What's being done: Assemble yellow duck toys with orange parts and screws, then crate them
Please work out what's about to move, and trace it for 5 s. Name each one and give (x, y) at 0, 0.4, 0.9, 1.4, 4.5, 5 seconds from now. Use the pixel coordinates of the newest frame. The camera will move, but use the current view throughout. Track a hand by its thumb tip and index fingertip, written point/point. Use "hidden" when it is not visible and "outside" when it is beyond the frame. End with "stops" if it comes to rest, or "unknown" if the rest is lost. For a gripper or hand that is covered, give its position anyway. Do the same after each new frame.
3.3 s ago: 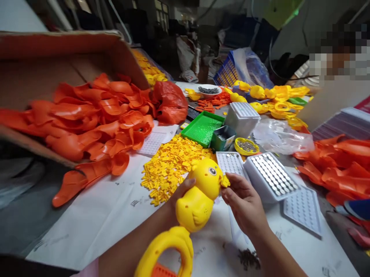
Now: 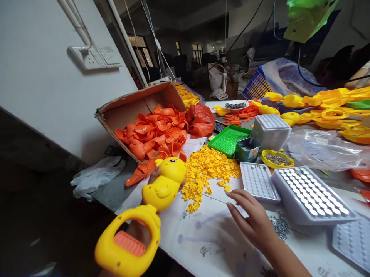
yellow duck toy with loop handle: (159, 194) (201, 221) (211, 215) (224, 223) hidden (218, 200)
orange lower beak piece: hidden (259, 186) (265, 190) (272, 198) hidden (245, 175)
small yellow battery cover: hidden (241, 214) (240, 204) (252, 211) hidden hidden
left hand: (152, 203)/(161, 196) (210, 184)/(227, 178) (218, 183)/(240, 194) (222, 188)/(246, 199) unknown
right hand: (231, 204)/(226, 195) (277, 179)/(254, 174) (278, 181)/(266, 176) (277, 185)/(274, 184) (342, 168)/(345, 184) (364, 180)/outside

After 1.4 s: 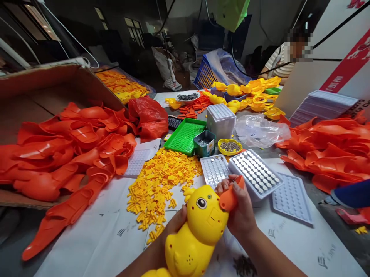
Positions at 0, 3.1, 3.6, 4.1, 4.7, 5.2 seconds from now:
yellow duck toy with loop handle: (190, 250) hidden (178, 222) (184, 224) (194, 264) outside
orange lower beak piece: (231, 196) hidden (203, 180) (209, 184) hidden hidden
orange upper beak piece: hidden hidden hidden (278, 143) (230, 193) (221, 197)
right hand: (233, 182)/(231, 178) (272, 146)/(274, 158) (282, 149)/(285, 147) (281, 158)/(287, 148) (235, 188)/(240, 175) (224, 194)/(224, 183)

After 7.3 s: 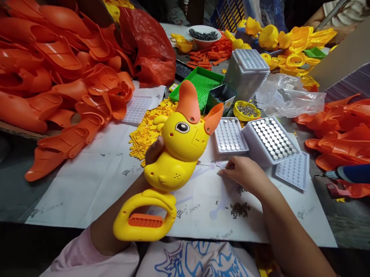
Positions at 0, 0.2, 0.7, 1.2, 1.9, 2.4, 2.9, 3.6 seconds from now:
yellow duck toy with loop handle: (168, 171) (170, 173) (173, 178) (194, 189) (198, 187) (202, 193) stops
orange lower beak piece: (214, 118) (216, 121) (221, 123) (230, 132) (227, 133) (231, 138) (229, 136) (226, 133)
orange upper beak piece: (188, 102) (190, 105) (197, 106) (209, 123) (212, 124) (215, 131) (213, 129) (210, 130)
translucent plastic stick: (209, 164) (209, 164) (211, 168) (249, 143) (290, 165) (267, 165) (266, 163) (247, 158)
small yellow battery cover: (199, 139) (201, 142) (207, 146) hidden hidden hidden hidden hidden
left hand: (156, 135)/(189, 140) (159, 137)/(189, 139) (164, 143)/(190, 138) (188, 156)/(205, 151) (199, 158)/(200, 141) (204, 165)/(201, 144) (203, 161)/(201, 148) (201, 168)/(195, 144)
right hand: (222, 172)/(228, 174) (224, 176)/(227, 178) (218, 176)/(220, 181) (241, 148)/(241, 155) (250, 156)/(257, 154) (244, 160)/(251, 157) (242, 160)/(248, 155) (229, 163)/(239, 161)

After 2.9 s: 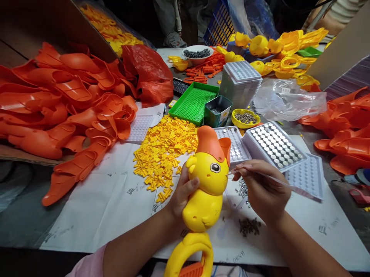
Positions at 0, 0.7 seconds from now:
translucent plastic stick: (265, 176) (245, 172)
right hand: (241, 173)/(245, 169) (228, 178)/(237, 176)

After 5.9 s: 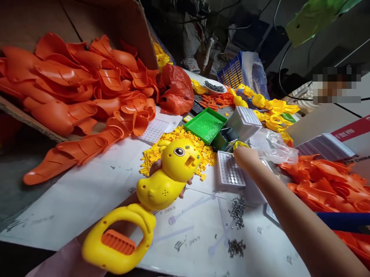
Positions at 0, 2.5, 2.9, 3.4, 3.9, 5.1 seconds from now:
yellow duck toy with loop handle: (159, 190) hidden (183, 199) (182, 207) (179, 211) (189, 215)
silver button batteries: hidden hidden (224, 152) (216, 181) (220, 190) (219, 190)
right hand: (230, 156)/(233, 154) (232, 157)/(229, 155) (225, 155)/(223, 156) (220, 187)/(217, 184) (222, 192)/(219, 191) (222, 192)/(219, 193)

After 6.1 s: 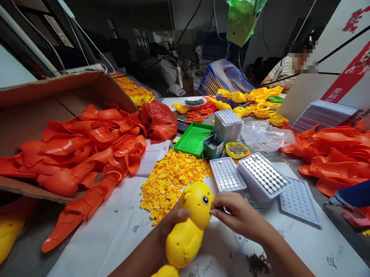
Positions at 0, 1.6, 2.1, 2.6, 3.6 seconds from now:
yellow duck toy with loop handle: (184, 242) (172, 227) (182, 191) (163, 189) (190, 238)
small yellow battery cover: hidden hidden hidden (201, 189) (214, 198)
left hand: (188, 212)/(201, 212) (186, 193)/(199, 224) (170, 183)/(167, 172) (154, 176)/(167, 171) (186, 217)/(199, 207)
right hand: (211, 210)/(211, 216) (219, 207)/(201, 196) (216, 232)/(206, 224) (206, 206)/(199, 196) (216, 199)/(217, 195)

